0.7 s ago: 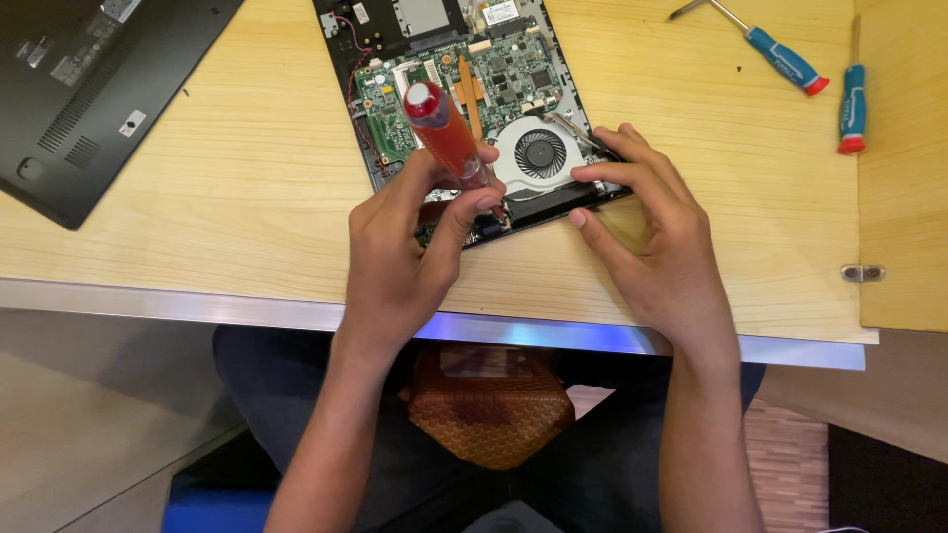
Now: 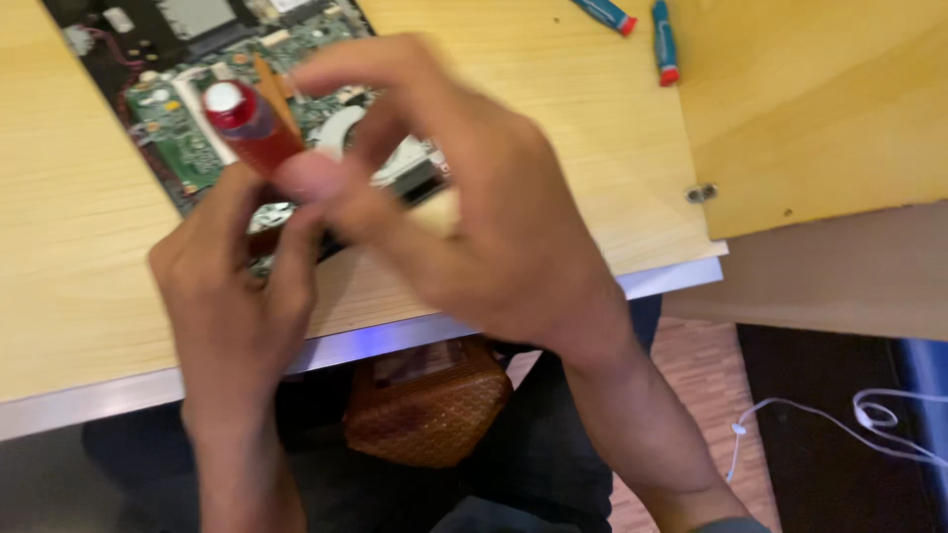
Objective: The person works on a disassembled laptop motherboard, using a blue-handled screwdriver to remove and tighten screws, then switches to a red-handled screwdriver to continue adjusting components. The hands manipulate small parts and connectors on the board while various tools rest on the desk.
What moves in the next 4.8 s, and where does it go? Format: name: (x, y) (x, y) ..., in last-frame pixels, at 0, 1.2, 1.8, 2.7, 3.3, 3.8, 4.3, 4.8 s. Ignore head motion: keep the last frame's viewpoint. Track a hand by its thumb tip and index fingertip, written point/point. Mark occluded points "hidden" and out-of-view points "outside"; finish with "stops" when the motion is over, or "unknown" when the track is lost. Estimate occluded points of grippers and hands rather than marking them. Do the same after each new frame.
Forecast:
red-handled screwdriver: (261, 136) (289, 156) (279, 150) (290, 195) (181, 212) (151, 213) (128, 212) (142, 219)
left hand: (318, 196)/(298, 173) (324, 214)/(313, 186) (330, 220)/(310, 188) (338, 225)/(287, 209) (228, 247)/(244, 213) (200, 256)/(215, 220) (192, 260)/(215, 241) (208, 265)/(219, 253)
right hand: (316, 176)/(303, 91) (260, 161)/(270, 131) (252, 140)/(300, 122) (259, 233)/(252, 239) (150, 256)/(35, 204) (116, 260)/outside (101, 258)/outside (77, 267)/(4, 234)

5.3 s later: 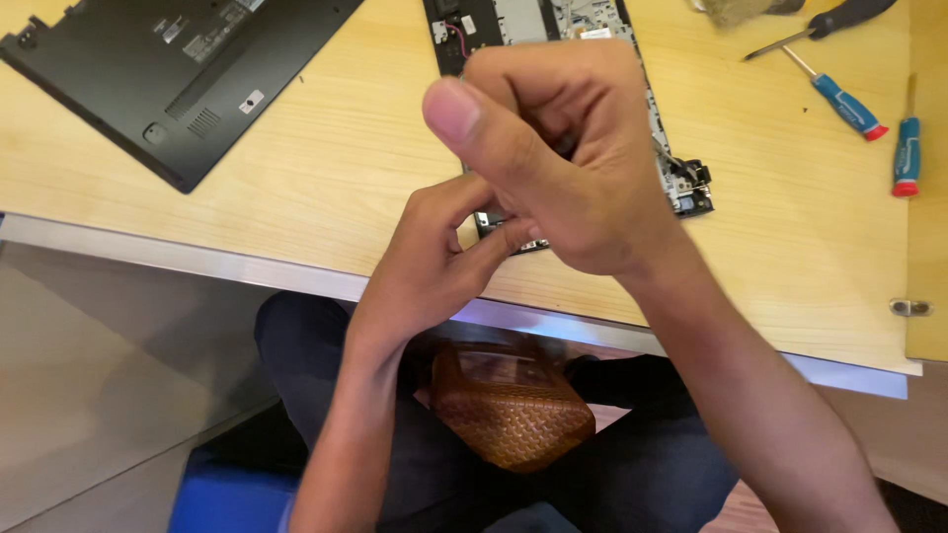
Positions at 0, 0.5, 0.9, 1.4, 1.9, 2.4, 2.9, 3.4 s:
red-handled screwdriver: (555, 160) (518, 156) (540, 175) (547, 186) (551, 182) (555, 179) (552, 157) (521, 121)
left hand: (537, 220)/(535, 222) (493, 218)/(495, 225) (529, 241)/(522, 216) (497, 238)/(524, 235) (537, 239)/(535, 230) (549, 219)/(547, 220) (525, 216)/(526, 217) (521, 200)/(527, 189)
right hand: (441, 93)/(538, 172) (403, 88)/(471, 157) (470, 235)/(572, 183) (432, 232)/(540, 209) (424, 102)/(515, 207) (497, 67)/(568, 187) (471, 84)/(505, 177) (465, 92)/(478, 131)

